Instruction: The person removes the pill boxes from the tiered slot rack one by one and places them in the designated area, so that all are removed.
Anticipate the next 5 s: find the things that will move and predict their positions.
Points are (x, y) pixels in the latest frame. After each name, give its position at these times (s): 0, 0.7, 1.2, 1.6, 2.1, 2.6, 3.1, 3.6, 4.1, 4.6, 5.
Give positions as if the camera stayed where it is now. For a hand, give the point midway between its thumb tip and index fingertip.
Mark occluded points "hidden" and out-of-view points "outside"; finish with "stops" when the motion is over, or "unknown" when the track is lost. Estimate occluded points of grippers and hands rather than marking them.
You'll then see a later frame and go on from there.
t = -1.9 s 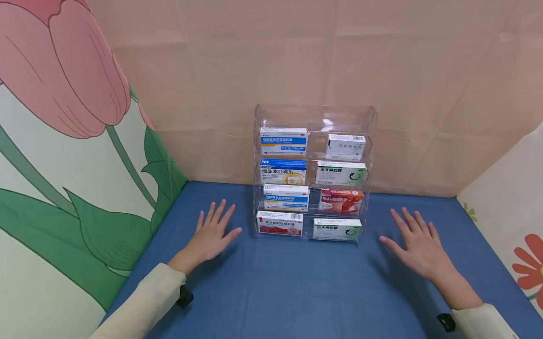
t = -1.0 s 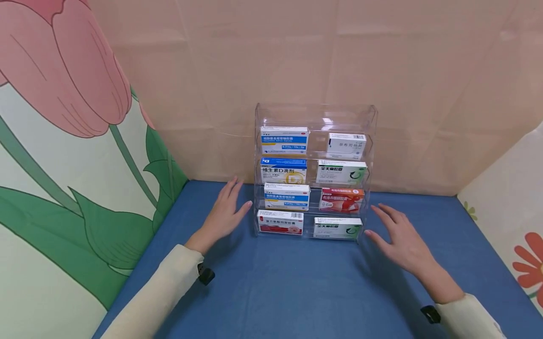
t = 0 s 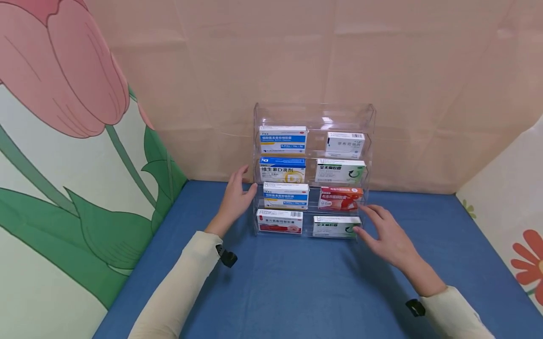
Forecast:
white and green pill box: (336, 227) (336, 227) (336, 227) (337, 226) (338, 222) (343, 215) (356, 216) (371, 223) (385, 228) (394, 233) (392, 235)
right hand: (352, 219) (338, 223) (332, 225) (333, 223) (337, 218) (344, 213) (361, 214) (377, 219) (389, 221) (393, 222) (388, 225)

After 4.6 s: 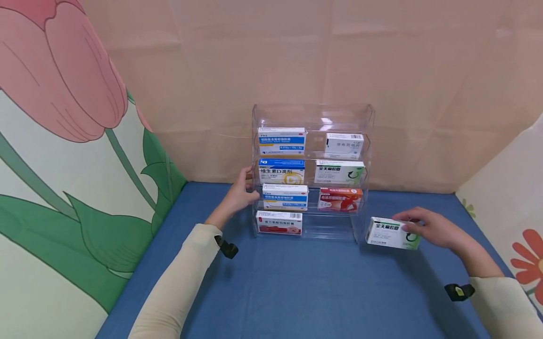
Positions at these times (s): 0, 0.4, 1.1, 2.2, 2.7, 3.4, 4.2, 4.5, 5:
right hand: (393, 223) (388, 226) (389, 226) (382, 204) (342, 210) (309, 214) (291, 218) (287, 219) (283, 219)

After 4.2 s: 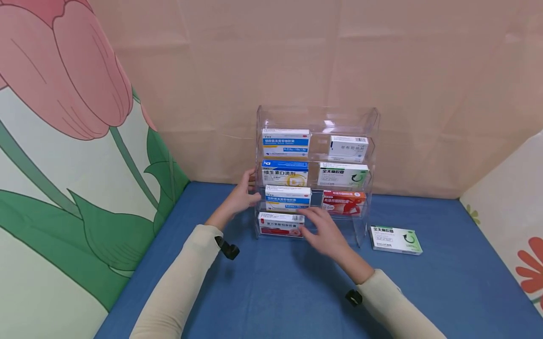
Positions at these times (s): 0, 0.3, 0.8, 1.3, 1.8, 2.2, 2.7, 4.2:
white pill box with red stripe: (282, 224) (282, 224) (282, 224) (282, 225) (284, 223) (289, 219) (299, 219) (360, 236)
right hand: (293, 220) (290, 221) (285, 220) (284, 222) (287, 221) (293, 217) (304, 217) (369, 232)

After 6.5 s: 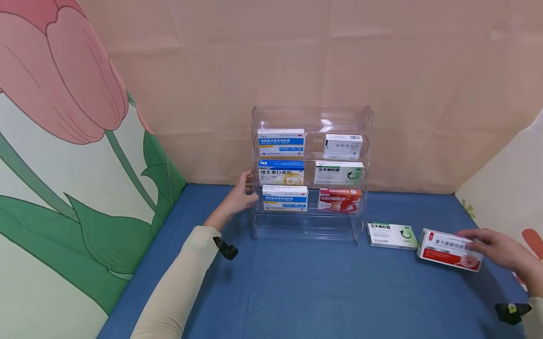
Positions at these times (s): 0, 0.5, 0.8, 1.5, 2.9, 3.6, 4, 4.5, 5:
right hand: (458, 239) (461, 237) (459, 234) (451, 228) (379, 201) (355, 192) (339, 192) (327, 194) (330, 195)

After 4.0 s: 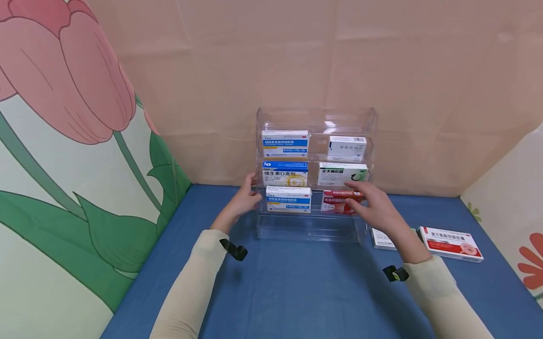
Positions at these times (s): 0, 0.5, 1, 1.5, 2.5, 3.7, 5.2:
red pill box: (344, 202) (344, 202) (344, 202) (343, 204) (348, 193) (364, 217) (406, 267)
right hand: (342, 193) (331, 195) (333, 197) (334, 199) (341, 187) (361, 209) (397, 252)

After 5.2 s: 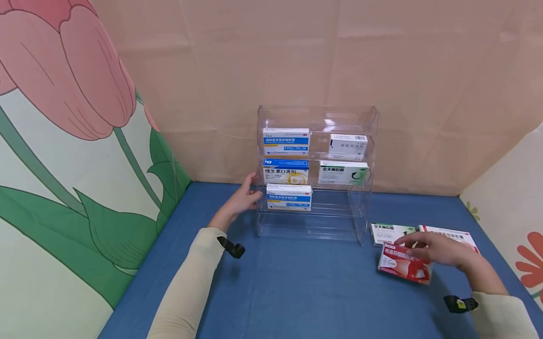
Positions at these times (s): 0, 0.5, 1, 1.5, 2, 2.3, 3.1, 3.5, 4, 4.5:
red pill box: (406, 265) (412, 275) (408, 272) stops
right hand: (397, 251) (401, 260) (398, 254) (384, 244) (362, 228) (348, 218) (320, 202) (308, 195) (294, 194) (292, 194)

